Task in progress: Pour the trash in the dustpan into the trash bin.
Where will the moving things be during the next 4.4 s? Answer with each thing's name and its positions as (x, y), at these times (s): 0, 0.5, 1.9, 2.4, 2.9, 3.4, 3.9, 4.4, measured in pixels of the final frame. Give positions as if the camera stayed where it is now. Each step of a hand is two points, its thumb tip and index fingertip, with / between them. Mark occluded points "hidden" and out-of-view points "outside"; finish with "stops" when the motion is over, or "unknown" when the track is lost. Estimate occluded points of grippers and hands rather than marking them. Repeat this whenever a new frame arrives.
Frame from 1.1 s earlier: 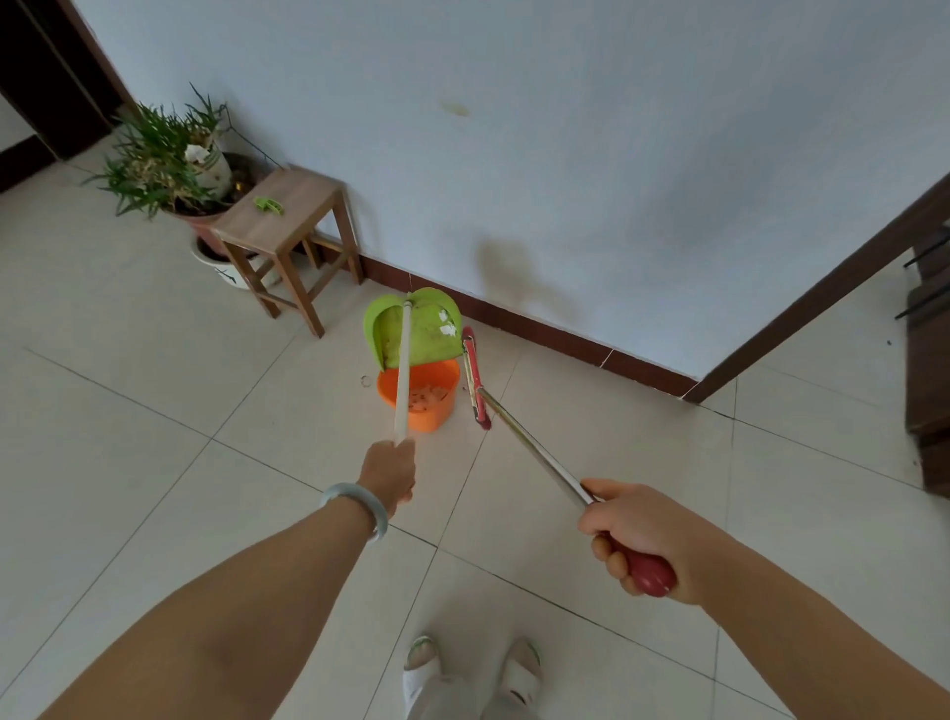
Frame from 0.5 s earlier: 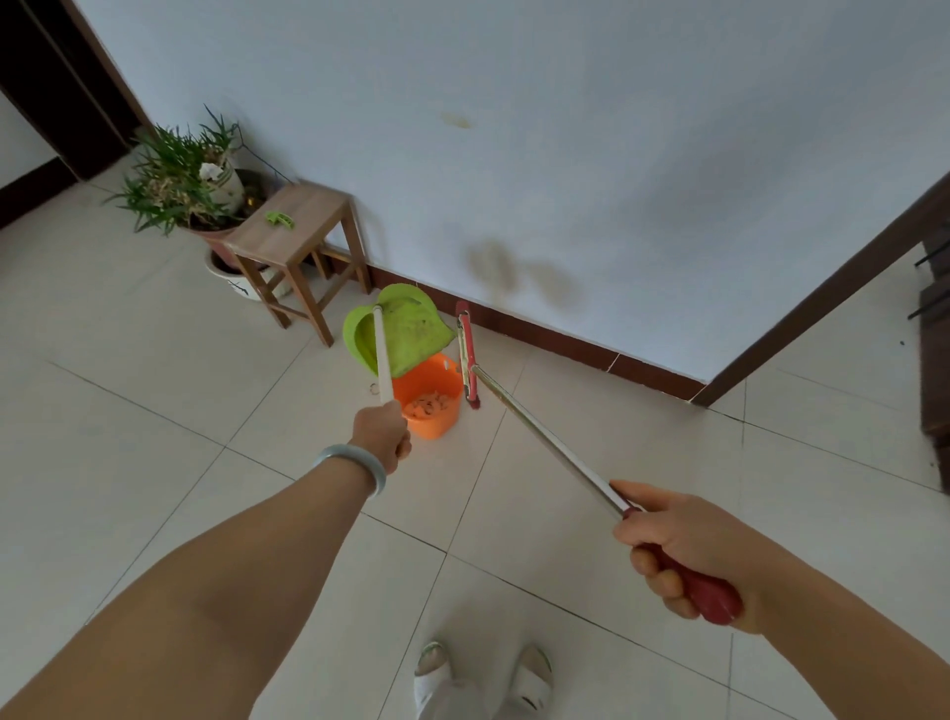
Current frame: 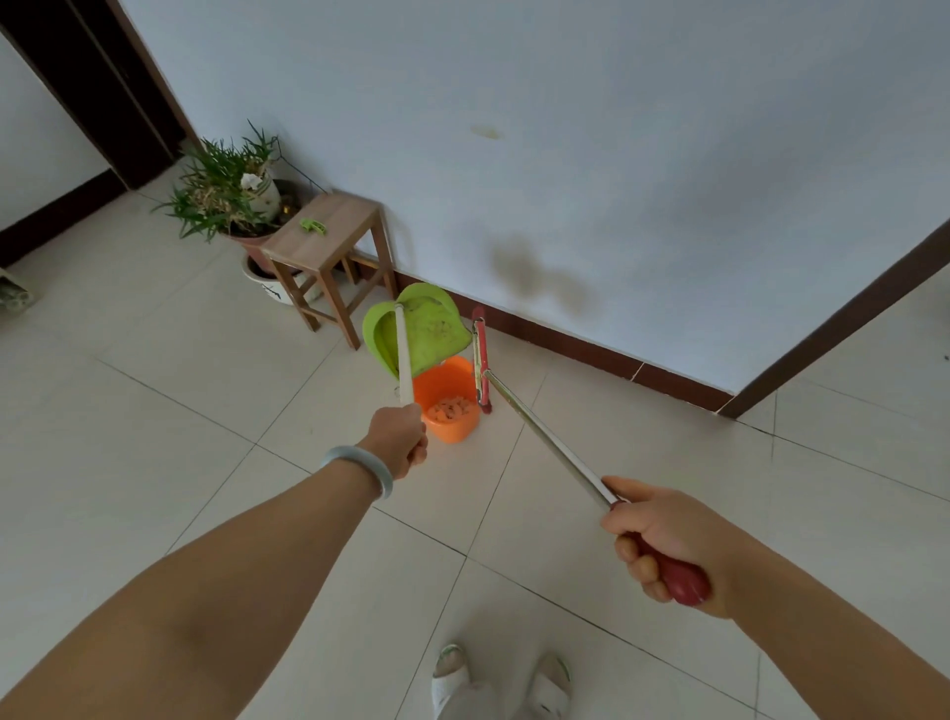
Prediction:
green dustpan with long white handle: (414, 334) (399, 334) (381, 252) (574, 274) (585, 291) (563, 265) (553, 272) (548, 265)
red broom with metal handle: (546, 436) (525, 419) (538, 354) (643, 328) (646, 280) (598, 244) (590, 226) (582, 228)
left hand: (416, 415)/(424, 423) (387, 416)/(393, 425) (393, 330)/(394, 338) (522, 288)/(528, 288) (561, 285)/(569, 282) (553, 259)/(560, 261) (565, 247)/(561, 252) (560, 243)/(563, 242)
right hand: (608, 524)/(594, 478) (585, 496)/(574, 461) (578, 411)/(594, 406) (663, 312)/(675, 308) (661, 250)/(671, 241) (613, 231)/(616, 225) (607, 213)/(601, 206) (609, 199)/(600, 200)

